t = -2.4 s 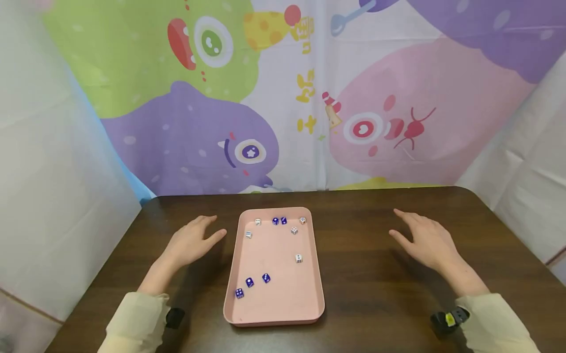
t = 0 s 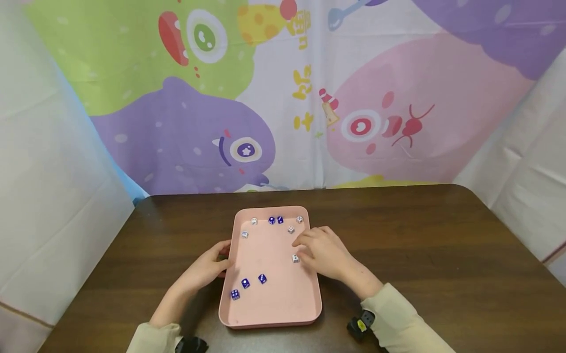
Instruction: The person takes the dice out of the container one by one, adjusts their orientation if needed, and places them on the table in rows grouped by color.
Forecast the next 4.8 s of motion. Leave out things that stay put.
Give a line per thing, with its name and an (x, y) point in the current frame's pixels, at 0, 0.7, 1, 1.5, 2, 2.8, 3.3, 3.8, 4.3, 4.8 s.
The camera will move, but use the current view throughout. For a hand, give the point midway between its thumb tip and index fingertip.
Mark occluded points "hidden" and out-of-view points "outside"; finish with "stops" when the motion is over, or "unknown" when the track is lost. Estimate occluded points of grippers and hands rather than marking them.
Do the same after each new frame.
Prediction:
white die: (295, 259) (294, 258) (294, 258) (294, 258) (297, 243) (327, 220) (338, 218) (343, 219) stops
right hand: (292, 246) (291, 252) (292, 254) (292, 254) (292, 239) (320, 218) (331, 216) (335, 217) stops

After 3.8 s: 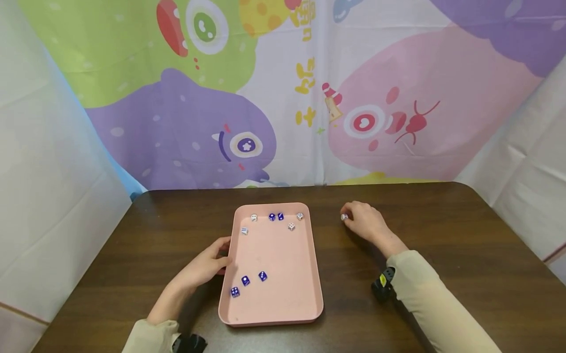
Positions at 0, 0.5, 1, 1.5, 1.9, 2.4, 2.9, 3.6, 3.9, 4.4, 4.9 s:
right hand: (336, 214) (340, 213) (340, 213) (340, 212) (338, 211) (330, 207) (311, 210) (292, 223) (288, 229) stops

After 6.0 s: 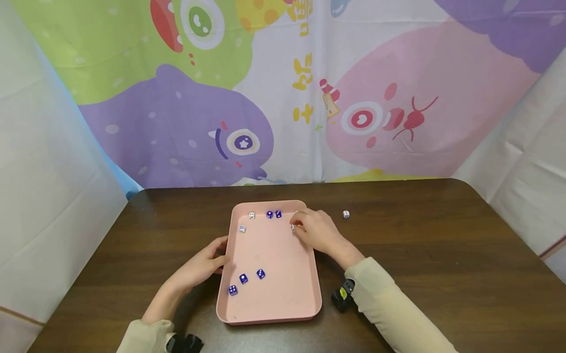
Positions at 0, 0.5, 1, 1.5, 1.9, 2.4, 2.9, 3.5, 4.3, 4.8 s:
white die: (293, 227) (299, 223) (316, 220) (332, 221) (343, 220) (349, 221) (347, 222) (348, 221) (348, 221) hidden
right hand: (289, 223) (296, 219) (311, 217) (326, 217) (336, 216) (343, 217) (341, 216) (342, 219) (344, 218) (340, 214)

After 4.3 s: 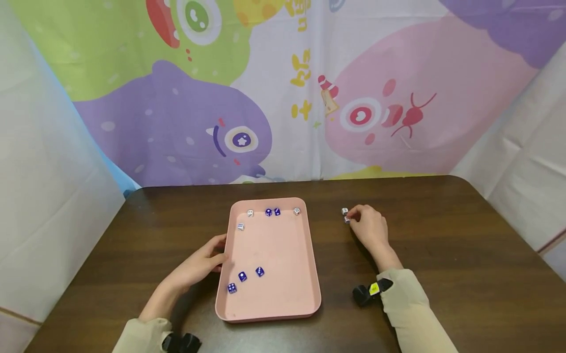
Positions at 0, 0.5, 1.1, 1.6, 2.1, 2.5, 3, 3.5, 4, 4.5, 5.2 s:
right hand: (343, 216) (338, 212) (317, 210) (299, 207) (290, 213) (288, 214) (289, 216) (290, 219) (289, 219) (288, 219) (300, 214)

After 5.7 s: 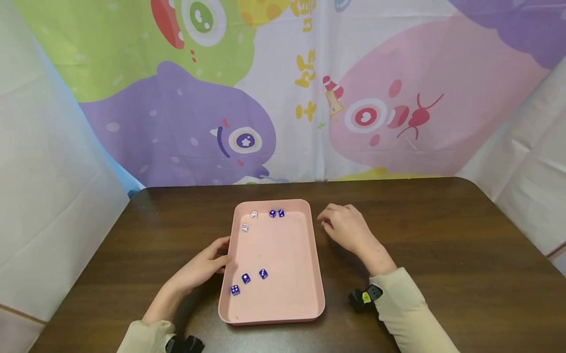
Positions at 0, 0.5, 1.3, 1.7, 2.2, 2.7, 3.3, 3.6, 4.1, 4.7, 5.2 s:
white die: hidden (340, 223) (356, 224) (354, 229) (353, 230) hidden hidden hidden (355, 231) stops
right hand: (316, 219) (332, 219) (349, 220) (347, 225) (347, 225) (347, 224) (325, 221) (313, 223) (293, 234) (272, 253) (262, 266)

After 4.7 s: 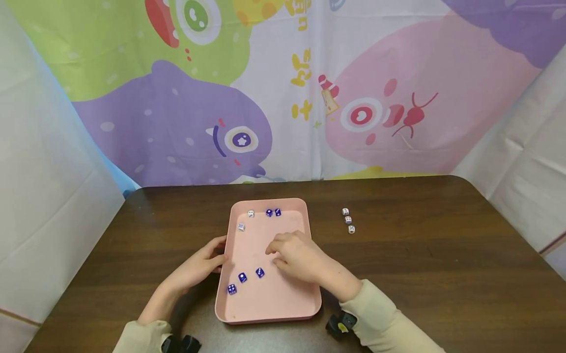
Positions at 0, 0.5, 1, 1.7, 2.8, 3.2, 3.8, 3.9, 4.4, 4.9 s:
blue die: (260, 273) (260, 273) (261, 274) (264, 275) (294, 245) (305, 235) (321, 224) (324, 222) (339, 215) (356, 210)
right hand: (268, 252) (259, 265) (257, 271) (264, 271) (288, 242) (300, 231) (314, 220) (317, 218) (332, 213) (347, 207)

